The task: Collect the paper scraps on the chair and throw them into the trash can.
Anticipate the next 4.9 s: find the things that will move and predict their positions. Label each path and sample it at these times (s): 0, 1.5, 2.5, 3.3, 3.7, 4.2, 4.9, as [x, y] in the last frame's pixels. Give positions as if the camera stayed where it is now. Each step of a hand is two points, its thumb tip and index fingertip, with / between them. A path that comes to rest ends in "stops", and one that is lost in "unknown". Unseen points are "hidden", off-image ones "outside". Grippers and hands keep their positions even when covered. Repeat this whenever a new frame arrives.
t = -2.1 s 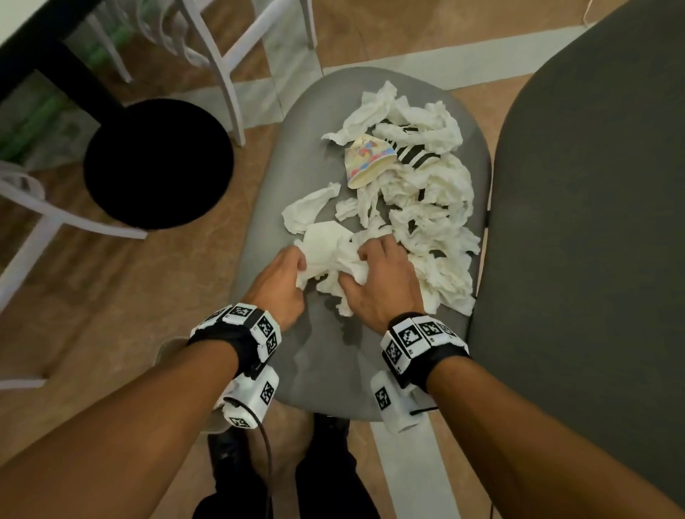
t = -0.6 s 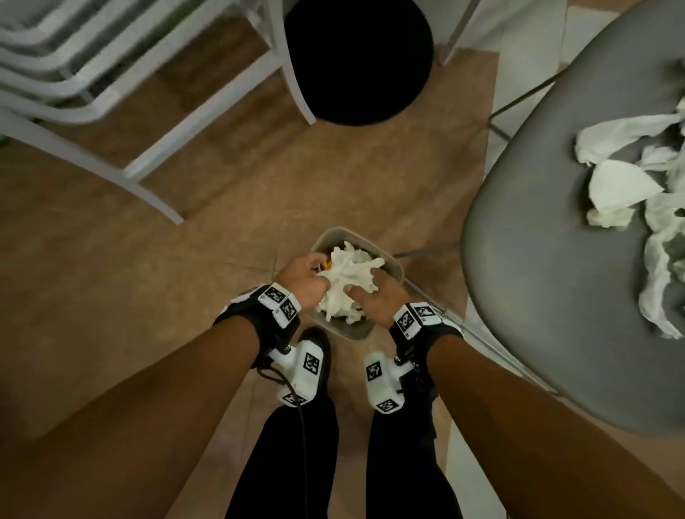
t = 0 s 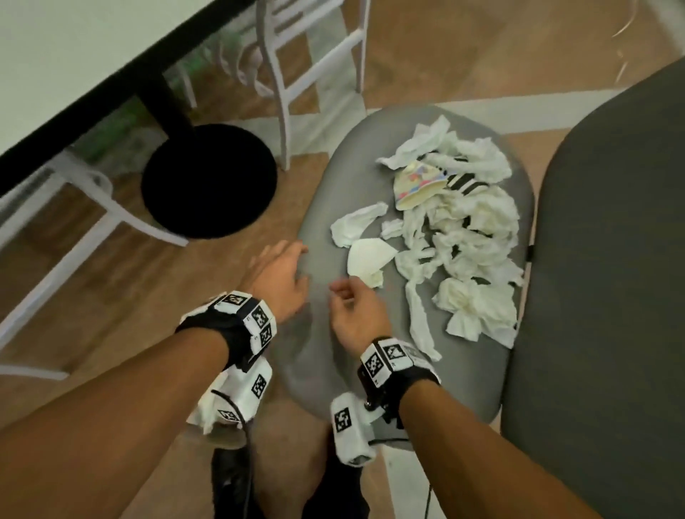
white paper scraps with flat piece: [368, 251] [288, 298] [228, 375] [230, 398] stops
crumpled white paper wad: [476, 307] [476, 307] [476, 307] [476, 307] [476, 307] [448, 303] [415, 315]
left hand: [303, 278]/[303, 248] [277, 320]/[279, 294] [218, 382]/[215, 366] [206, 359]/[206, 365] [341, 284]/[346, 276] [454, 295]/[457, 264] [407, 288]/[413, 279]
right hand: [327, 298]/[321, 294] [318, 302]/[318, 296] [227, 380]/[233, 367] [214, 377]/[219, 374] [379, 292]/[379, 285] [458, 321]/[466, 295] [428, 323]/[431, 316]

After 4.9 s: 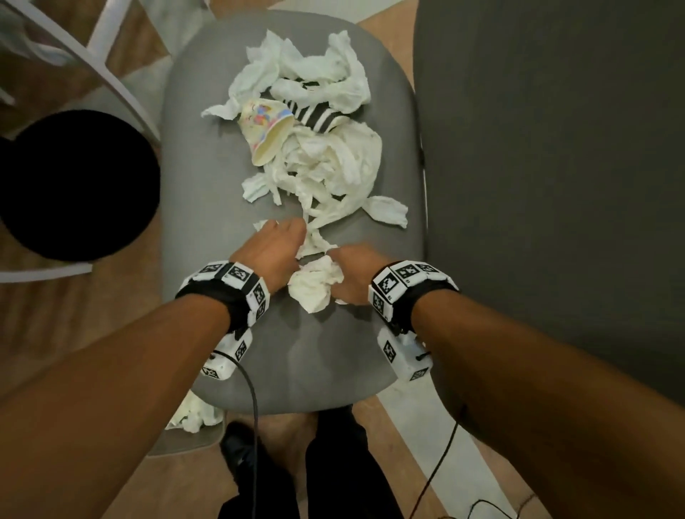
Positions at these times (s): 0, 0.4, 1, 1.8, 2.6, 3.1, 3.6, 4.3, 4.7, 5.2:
black-and-white striped paper cup: [315, 114] [315, 114] [315, 114] [315, 114] [315, 114] [315, 114] [315, 114] [315, 114] [354, 180] [362, 176]
crumpled white paper wad: [315, 280] [269, 292] [190, 367] [182, 399] [201, 408] [201, 408] hidden hidden hidden hidden
small bunch of white paper scraps: hidden hidden hidden hidden hidden [271, 208] [332, 208] [295, 274] [255, 277] [248, 292]
bunch of torn white paper: [326, 163] [326, 163] [326, 163] [326, 163] [326, 163] [326, 163] [319, 172] [305, 204] [301, 217] [305, 219]
left hand: [293, 258]/[297, 245] [235, 296]/[243, 278] [158, 369]/[173, 352] [173, 410]/[172, 401] [129, 419]/[139, 401] [220, 244]/[219, 214] [319, 220]/[319, 210] [281, 228]/[287, 228] [254, 219]/[262, 217] [237, 223]/[251, 220]
right hand: [327, 286]/[332, 275] [286, 301]/[275, 233] [198, 355]/[199, 337] [186, 426]/[187, 407] [134, 417]/[147, 404] [271, 241]/[279, 232] [342, 212]/[347, 166] [302, 281]/[303, 263] [333, 222]/[338, 214] [357, 235]/[359, 201]

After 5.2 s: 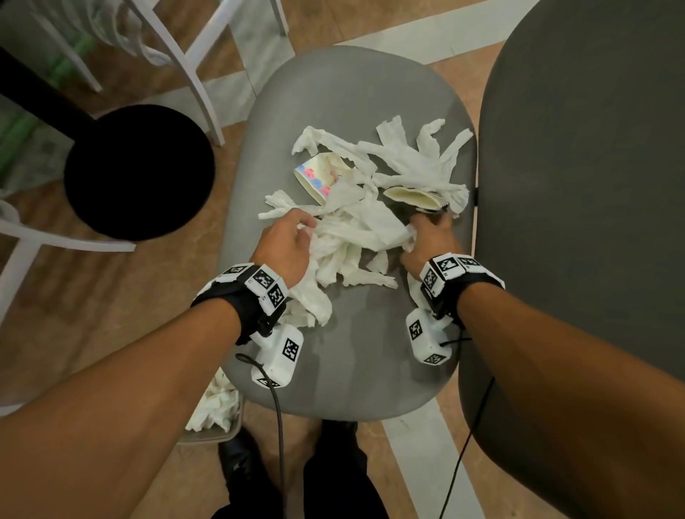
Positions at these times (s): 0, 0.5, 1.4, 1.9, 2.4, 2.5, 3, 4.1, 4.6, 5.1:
black-and-white striped paper cup: [415, 203] [403, 209] [405, 219] stops
small bunch of white paper scraps: [308, 291] [299, 306] [62, 460] [176, 400] [158, 419] [158, 419] hidden hidden hidden hidden
bunch of torn white paper: [351, 235] [344, 234] [354, 231] [354, 231] [354, 231] [354, 231] [327, 235] [303, 301] [231, 330] [196, 388]
left hand: [303, 228]/[315, 226] [289, 244]/[298, 240] [110, 373]/[115, 375] [202, 393]/[201, 398] [189, 401]/[198, 383] [172, 388]/[186, 369] [310, 309]/[307, 245] [286, 306]/[289, 297] [193, 339]/[194, 334] [164, 403]/[149, 386]
right hand: [405, 257]/[411, 226] [392, 263]/[404, 242] [139, 382]/[154, 349] [213, 386]/[213, 368] [194, 398]/[202, 385] [186, 394]/[188, 392] [319, 270]/[310, 268] [298, 312]/[296, 284] [203, 347]/[207, 341] [187, 397]/[195, 377]

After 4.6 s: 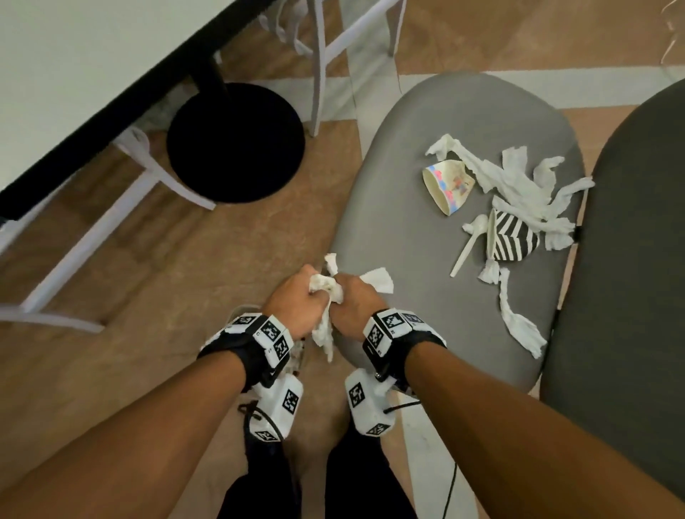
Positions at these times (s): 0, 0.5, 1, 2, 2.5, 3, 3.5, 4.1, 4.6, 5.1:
black-and-white striped paper cup: [512, 237] [512, 237] [512, 237] [512, 237] [512, 237] [507, 233] [501, 228] [257, 319] [265, 344] [284, 332]
white plastic spoon: [469, 245] [469, 245] [469, 245] [469, 245] [469, 245] [473, 230] [447, 250] [211, 358] hidden hidden
bunch of torn white paper: [325, 297] [258, 347] [257, 353] [268, 365] stops
left hand: [323, 290]/[324, 286] [245, 349]/[236, 329] [244, 350]/[241, 339] [254, 319]/[252, 311] [431, 236]/[432, 228] [456, 253]/[454, 238] [419, 266]/[415, 260] [194, 360]/[202, 363] [256, 348]/[261, 338] [254, 350]/[253, 338]
right hand: [329, 299]/[328, 296] [262, 350]/[269, 335] [259, 360]/[267, 341] [268, 337]/[271, 328] [487, 252]/[481, 252] [513, 236]/[545, 237] [499, 243]/[515, 232] [271, 333]/[278, 313] [266, 340]/[263, 326] [282, 339]/[291, 313]

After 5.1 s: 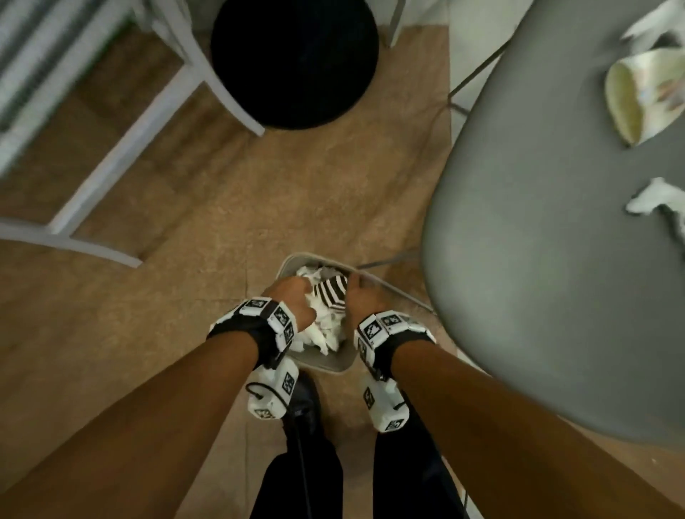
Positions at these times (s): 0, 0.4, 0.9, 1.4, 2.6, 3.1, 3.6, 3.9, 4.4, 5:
colorful patterned paper cup: [645, 94] [645, 94] [658, 93] [621, 115] [312, 300] [323, 309] [312, 317] stops
long white paper strips: outside outside outside outside [319, 284] [318, 300] [318, 300] [318, 300] [318, 300] hidden
left hand: [312, 310]/[310, 295] [508, 112]/[505, 120] [637, 151]/outside [618, 155]/[656, 137] [316, 324]/[308, 302] [315, 324]/[321, 305] [305, 298]/[312, 284] [292, 302]/[295, 283] [284, 300]/[284, 285] [379, 195]/[374, 182]
right hand: [346, 301]/[357, 270] [443, 220]/[436, 226] outside outside/[677, 143] [328, 292]/[321, 280] [351, 294]/[341, 276] [377, 284]/[375, 276] [379, 278]/[379, 272] [342, 314]/[340, 303] [400, 284]/[395, 279]

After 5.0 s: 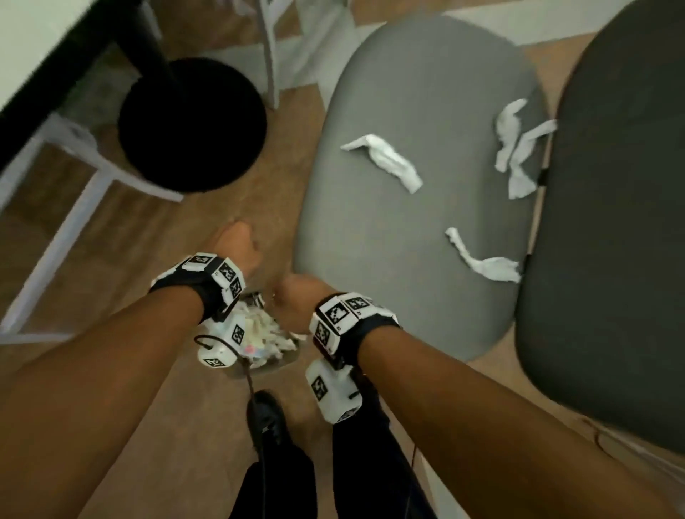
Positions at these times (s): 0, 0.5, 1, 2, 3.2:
twisted white paper strip: [485, 261] [467, 248] [496, 138] [209, 296] [244, 319]
short white paper strip: [385, 159] [387, 158] [380, 179] [202, 288] hidden
pair of white paper strips: [519, 148] [519, 148] [523, 122] [209, 279] hidden
left hand: [252, 247]/[249, 237] [406, 183]/[416, 146] [384, 183]/[392, 186] [218, 310]/[210, 300] [211, 354]/[218, 337]
right hand: [268, 304]/[271, 301] [477, 267]/[478, 246] [504, 158]/[498, 153] [216, 312]/[210, 297] [252, 350]/[256, 331]

